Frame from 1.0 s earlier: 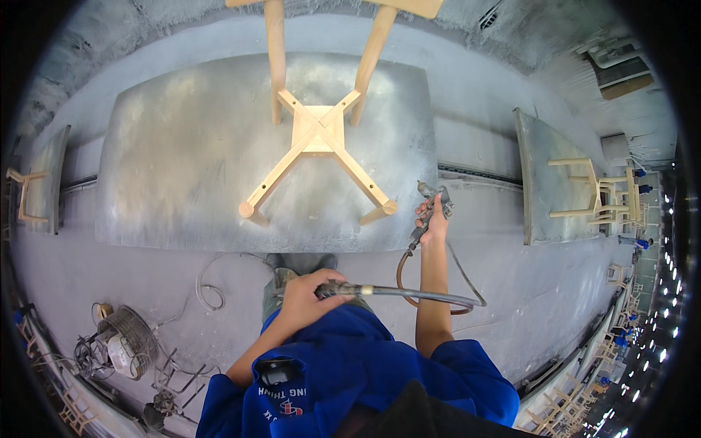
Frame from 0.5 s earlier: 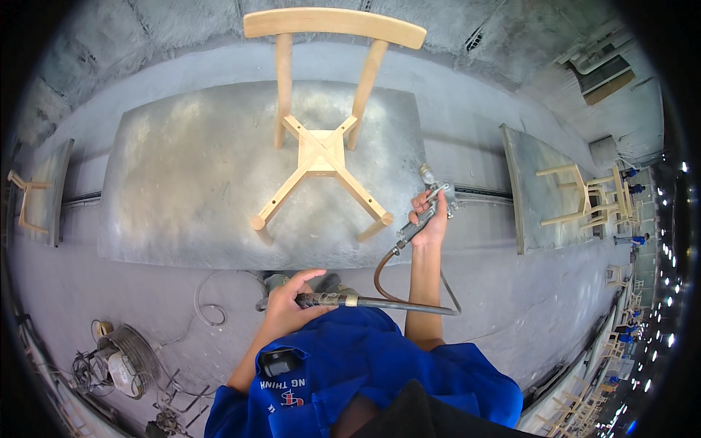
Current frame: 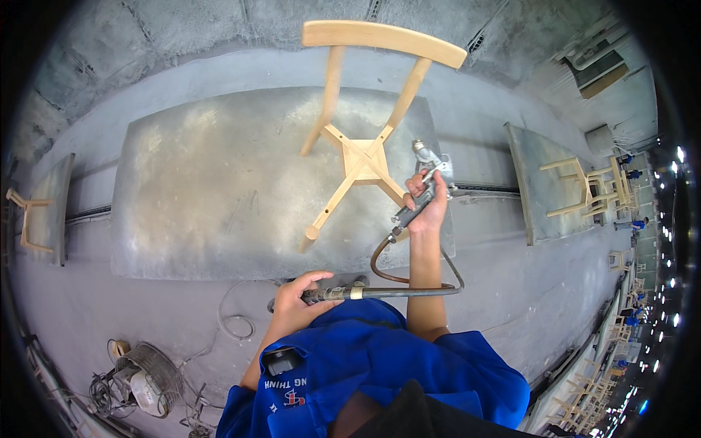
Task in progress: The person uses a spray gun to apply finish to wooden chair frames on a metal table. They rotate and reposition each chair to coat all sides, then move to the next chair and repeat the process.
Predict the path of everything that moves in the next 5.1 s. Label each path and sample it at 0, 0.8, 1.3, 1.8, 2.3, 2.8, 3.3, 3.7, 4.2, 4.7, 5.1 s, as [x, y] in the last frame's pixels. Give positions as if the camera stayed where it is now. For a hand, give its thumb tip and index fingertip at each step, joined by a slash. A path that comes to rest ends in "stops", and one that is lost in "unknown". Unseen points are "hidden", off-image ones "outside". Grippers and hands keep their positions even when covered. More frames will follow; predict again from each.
metal spray gun: [428, 178] [420, 61] [275, 56] [519, 52] [517, 128] [524, 163] [465, 290] [440, 303] [398, 275] [353, 284] [295, 286]
grey and brown spray hoses: [389, 292] [326, 309] [328, 296] [359, 287] [374, 300] [384, 303] [408, 346] [412, 363] [393, 362] [348, 369] [265, 333]
left hand: [338, 303]/[329, 275] [277, 293]/[276, 261] [288, 295]/[289, 269] [313, 290]/[318, 270] [327, 298]/[331, 278] [348, 309]/[351, 291] [375, 331]/[385, 312] [388, 357]/[395, 335] [368, 374]/[367, 357] [312, 378]/[309, 361] [237, 340]/[234, 323]
right hand: [439, 173]/[425, 174] [433, 57]/[421, 72] [257, 47]/[307, 71] [533, 24]/[507, 53] [552, 128]/[503, 122] [553, 175]/[518, 151] [491, 296]/[462, 280] [454, 303]/[434, 301] [415, 267]/[389, 278] [353, 279]/[346, 290] [287, 292]/[293, 289]

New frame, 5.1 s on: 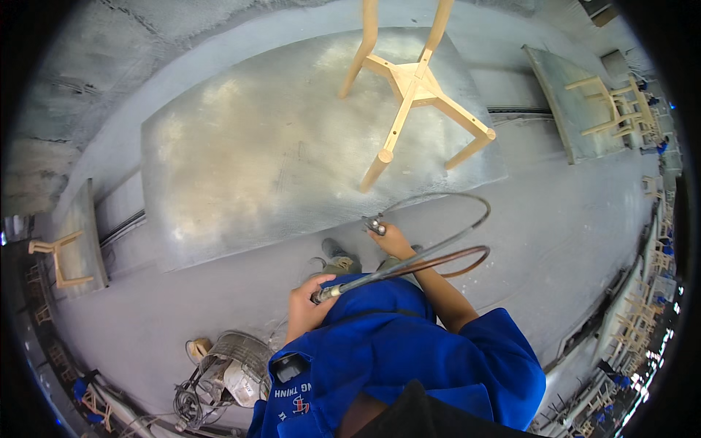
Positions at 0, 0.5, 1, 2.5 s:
metal spray gun: [376, 226] [407, 150] [369, 96] [240, 80]
grey and brown spray hoses: [370, 278] [353, 301] [348, 299] [284, 230]
left hand: [339, 294]/[332, 276] [322, 277]/[318, 270] [315, 279]/[311, 272] [297, 269]/[298, 267]
right hand: [369, 234]/[373, 230] [399, 160]/[412, 151] [365, 112]/[374, 93] [248, 81]/[252, 77]

